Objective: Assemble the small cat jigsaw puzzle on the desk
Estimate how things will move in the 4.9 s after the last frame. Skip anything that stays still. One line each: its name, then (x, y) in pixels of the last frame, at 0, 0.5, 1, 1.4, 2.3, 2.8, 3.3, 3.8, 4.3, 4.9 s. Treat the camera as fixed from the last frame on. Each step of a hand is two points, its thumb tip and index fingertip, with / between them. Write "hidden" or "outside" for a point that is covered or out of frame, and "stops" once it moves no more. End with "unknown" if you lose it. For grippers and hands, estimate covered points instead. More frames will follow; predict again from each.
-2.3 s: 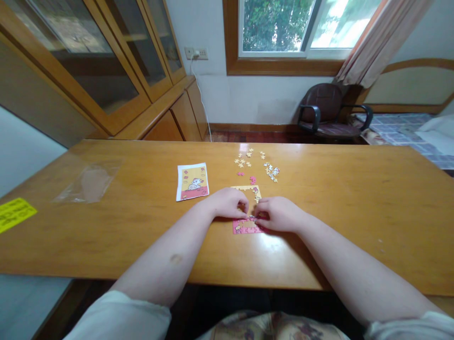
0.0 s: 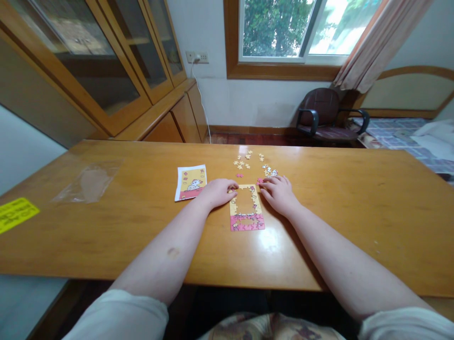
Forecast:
pink puzzle piece: (260, 181) (262, 184) (263, 187) (260, 196) (238, 217) stops
pink puzzle piece: (239, 175) (239, 175) (239, 175) (239, 175) (239, 175) (239, 175) (239, 175) (239, 175) (234, 179) (230, 179)
left hand: (236, 193)/(238, 189) (234, 188)/(236, 185) (234, 187)/(236, 186) (234, 186)/(237, 186) (236, 185)/(238, 185) (236, 186)/(238, 185) (236, 186)/(238, 185) (233, 183)/(236, 182) (234, 182)/(232, 177) (229, 180)/(229, 181)
right hand: (261, 189)/(259, 187) (267, 190)/(261, 190) (265, 192)/(263, 194) (265, 197)/(259, 199) (239, 218)/(237, 220) (244, 223)/(245, 227) (244, 226)/(240, 225) (246, 223)/(241, 224) (256, 195)/(256, 201) (258, 194)/(258, 202)

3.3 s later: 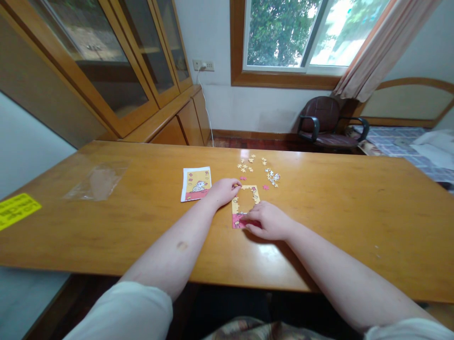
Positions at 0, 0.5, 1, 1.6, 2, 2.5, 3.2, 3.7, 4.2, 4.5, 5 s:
pink puzzle piece: (243, 178) (243, 178) (237, 181) (234, 182) (247, 185) (255, 194) (255, 195) (259, 200) (253, 217) stops
left hand: (240, 188)/(242, 188) (237, 185)/(239, 185) (238, 184)/(235, 180) (233, 183)/(233, 184) (244, 188)/(247, 185) (257, 194)/(252, 192) (255, 194)/(250, 190) (253, 190)/(251, 185) (247, 187)/(247, 186) stops
right hand: (247, 227)/(243, 226) (249, 224)/(244, 225) (260, 197)/(259, 204) (261, 196)/(261, 204) (258, 196)/(257, 194) (253, 199)/(257, 198) (257, 197)/(256, 196) (259, 203)/(258, 201) (257, 218)/(256, 219) (257, 219)/(257, 220) (259, 221)/(256, 223)

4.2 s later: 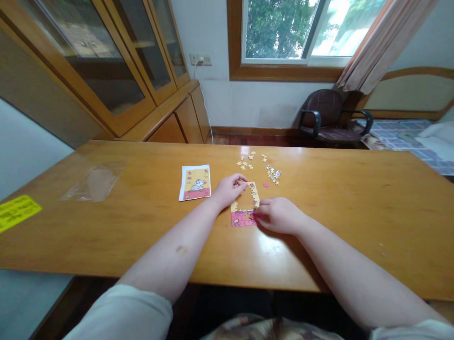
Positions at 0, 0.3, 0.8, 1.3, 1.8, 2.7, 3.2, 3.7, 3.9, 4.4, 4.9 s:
pink puzzle piece: (266, 185) (266, 185) (266, 185) (266, 185) (266, 187) (268, 194) (256, 211) (251, 216) (249, 216) stops
right hand: (258, 217)/(256, 217) (258, 217)/(258, 218) (260, 220)/(256, 222) (275, 189)/(272, 187) (266, 188)/(266, 188) (270, 194)/(271, 197) (259, 217)/(256, 216) (254, 218)/(251, 218) (253, 218)/(250, 218) (251, 221)/(249, 223) (250, 221)/(247, 220)

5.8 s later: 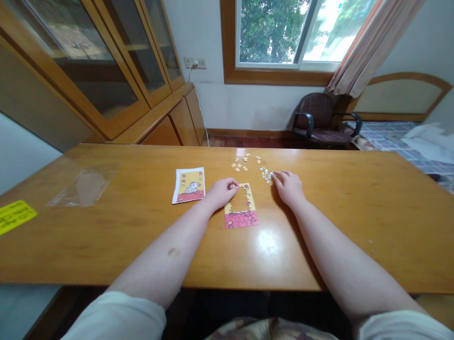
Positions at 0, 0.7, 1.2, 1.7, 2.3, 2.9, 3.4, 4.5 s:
right hand: (277, 178)/(275, 174) (275, 182)/(269, 180) (282, 182)/(276, 178) (279, 181)/(279, 181) (282, 180)/(279, 178) (264, 185)/(265, 176) (278, 177)/(277, 176) (279, 182)/(276, 183)

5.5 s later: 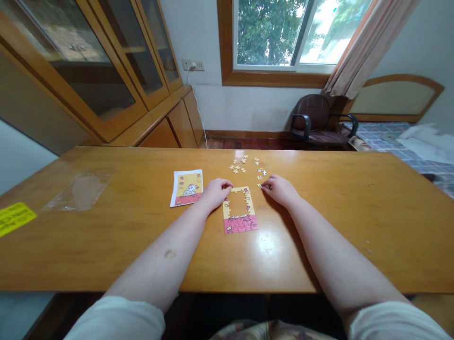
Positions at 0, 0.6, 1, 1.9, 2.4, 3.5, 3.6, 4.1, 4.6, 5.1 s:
white patterned puzzle piece: hidden (277, 182) (280, 181) (280, 184) (242, 218) (240, 215) stops
right hand: (263, 187)/(262, 188) (281, 184)/(276, 184) (291, 182)/(288, 181) (280, 186)/(282, 184) (246, 222)/(245, 222) (246, 239)/(243, 223) (245, 238)/(243, 221) (242, 234)/(241, 219) (241, 233)/(241, 218) (265, 192)/(266, 190)

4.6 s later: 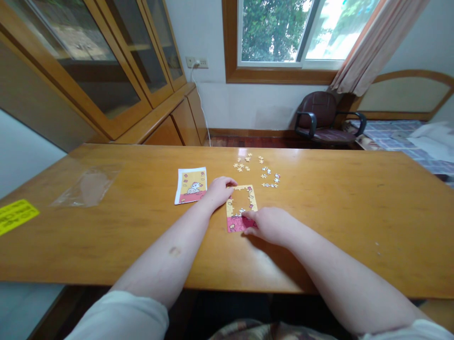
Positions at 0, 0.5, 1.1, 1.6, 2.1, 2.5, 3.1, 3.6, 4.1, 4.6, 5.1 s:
white and yellow puzzle piece: (265, 185) (265, 185) (265, 188) (266, 191) (244, 207) (236, 216) stops
right hand: (245, 232)/(245, 217) (270, 191)/(270, 189) (267, 189)/(267, 190) (270, 193)/(269, 194) (248, 208)/(250, 212) (242, 225)/(241, 229) (231, 241)/(238, 221) (226, 238)/(238, 213) (225, 239)/(237, 217) (225, 235)/(239, 224) (227, 232)/(239, 224)

